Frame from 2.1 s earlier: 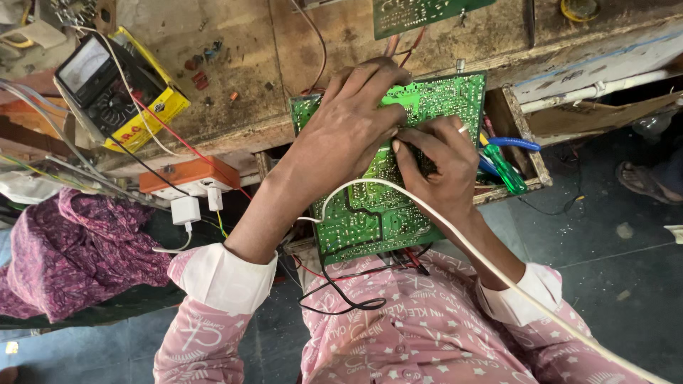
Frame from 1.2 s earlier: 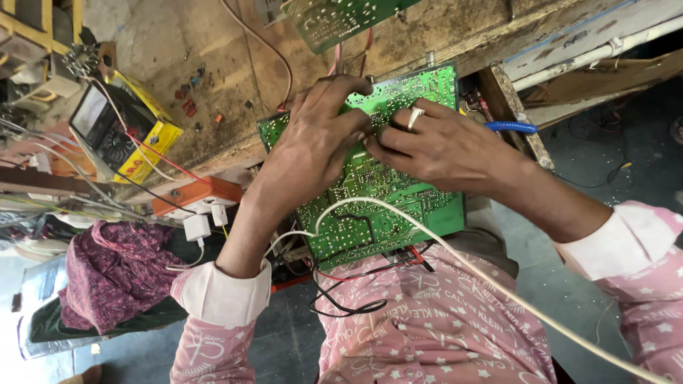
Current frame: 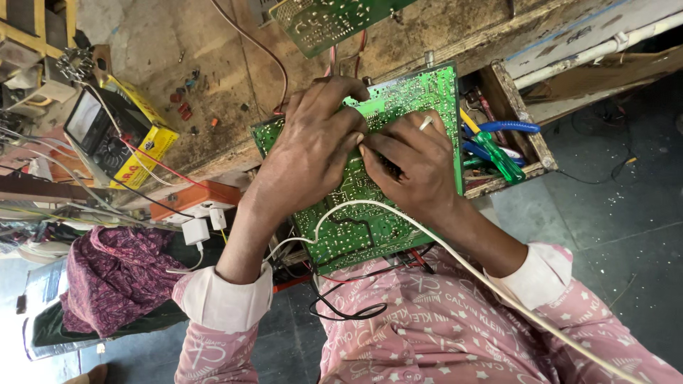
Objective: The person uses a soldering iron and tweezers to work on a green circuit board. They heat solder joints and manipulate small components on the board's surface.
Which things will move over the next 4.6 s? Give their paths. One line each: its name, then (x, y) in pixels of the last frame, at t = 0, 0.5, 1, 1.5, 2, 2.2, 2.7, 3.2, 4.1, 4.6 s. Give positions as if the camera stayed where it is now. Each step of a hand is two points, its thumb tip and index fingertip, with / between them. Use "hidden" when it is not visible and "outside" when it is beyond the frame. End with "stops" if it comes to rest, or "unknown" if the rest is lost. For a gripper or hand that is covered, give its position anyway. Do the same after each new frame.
metal tweezers: (511, 7) (511, 7) (511, 7) (463, 79) (418, 146) (402, 149) (390, 147) stops
right hand: (364, 149)/(368, 140) (371, 148)/(373, 139) (498, 53)/(494, 43) outside (435, 160)/(429, 142) (410, 157)/(412, 140) (399, 155)/(399, 143) (400, 155)/(400, 141) stops

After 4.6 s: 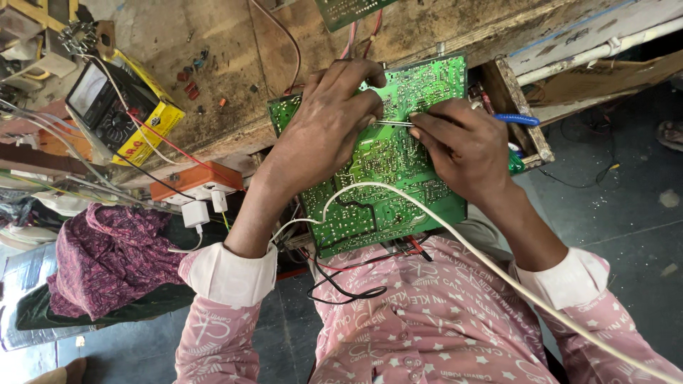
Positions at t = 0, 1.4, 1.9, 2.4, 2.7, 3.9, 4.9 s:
metal tweezers: (404, 125) hidden hidden hidden (478, 133) (422, 139) (419, 138)

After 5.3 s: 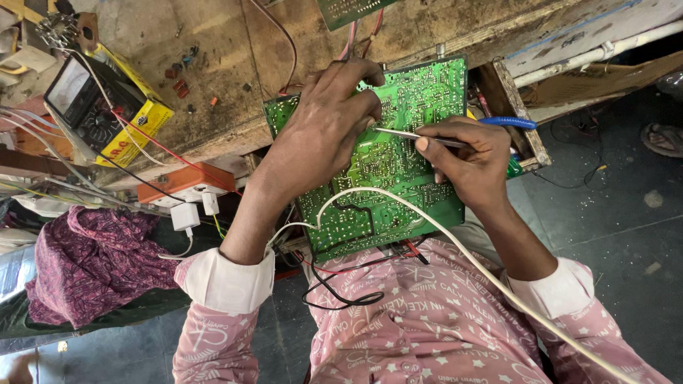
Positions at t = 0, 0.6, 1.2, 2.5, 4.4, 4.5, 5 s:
metal tweezers: (420, 137) (422, 133) (423, 138) (470, 138) (638, 3) (589, 54) (421, 143)
right hand: (423, 141)/(420, 131) (423, 137)/(422, 127) (427, 142)/(428, 132) (483, 138)/(485, 126) outside (565, 50)/(567, 48) (421, 149)/(424, 143)

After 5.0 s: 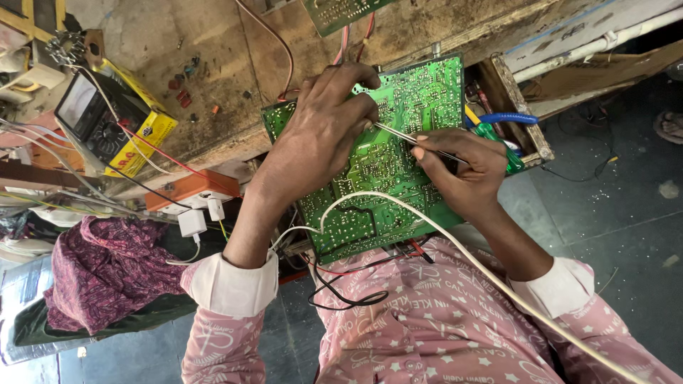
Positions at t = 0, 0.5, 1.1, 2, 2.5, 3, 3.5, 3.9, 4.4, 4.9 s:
metal tweezers: (418, 143) (415, 142) (416, 142) (410, 137) (400, 144) (401, 140) (417, 140) (400, 144) stops
left hand: (367, 126)/(371, 116) (366, 126)/(370, 115) (366, 124)/(370, 115) (334, 123)/(348, 111) (245, 177)/(254, 161) outside/(305, 377) (324, 328)/(331, 304) (331, 325)/(336, 300) stops
right hand: (418, 148)/(421, 142) (419, 148)/(419, 142) (422, 148)/(421, 141) (417, 147)/(420, 139) (407, 156)/(408, 145) (411, 151)/(413, 141) (423, 147)/(427, 136) (409, 154)/(407, 138) (403, 160)/(402, 143) (404, 156)/(405, 138)

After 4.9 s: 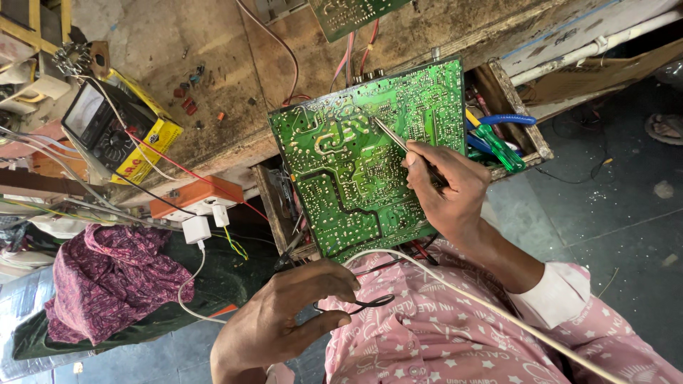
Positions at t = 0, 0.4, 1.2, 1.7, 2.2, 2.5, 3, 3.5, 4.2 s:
right hand: (410, 157)/(410, 139) (417, 153)/(414, 138) (414, 158)/(413, 139) (414, 155)/(411, 140) (425, 149)/(418, 138) (418, 153)/(411, 141) stops

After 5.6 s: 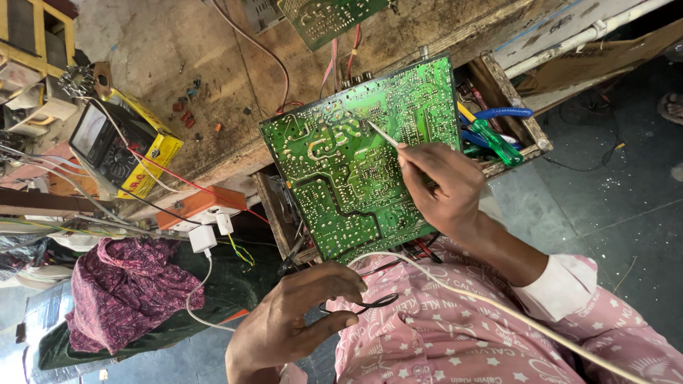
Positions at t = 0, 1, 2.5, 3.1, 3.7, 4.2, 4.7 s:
metal tweezers: (397, 145) (395, 156) (460, 8) stops
left hand: (356, 324)/(358, 298) (354, 323)/(355, 297) (307, 276)/(292, 258) (329, 277)/(319, 256) (330, 273)/(331, 255) (303, 306)/(307, 281) (238, 202)/(236, 195)
right hand: (404, 157)/(404, 144) (404, 167)/(403, 157) outside outside (498, 12)/outside unknown

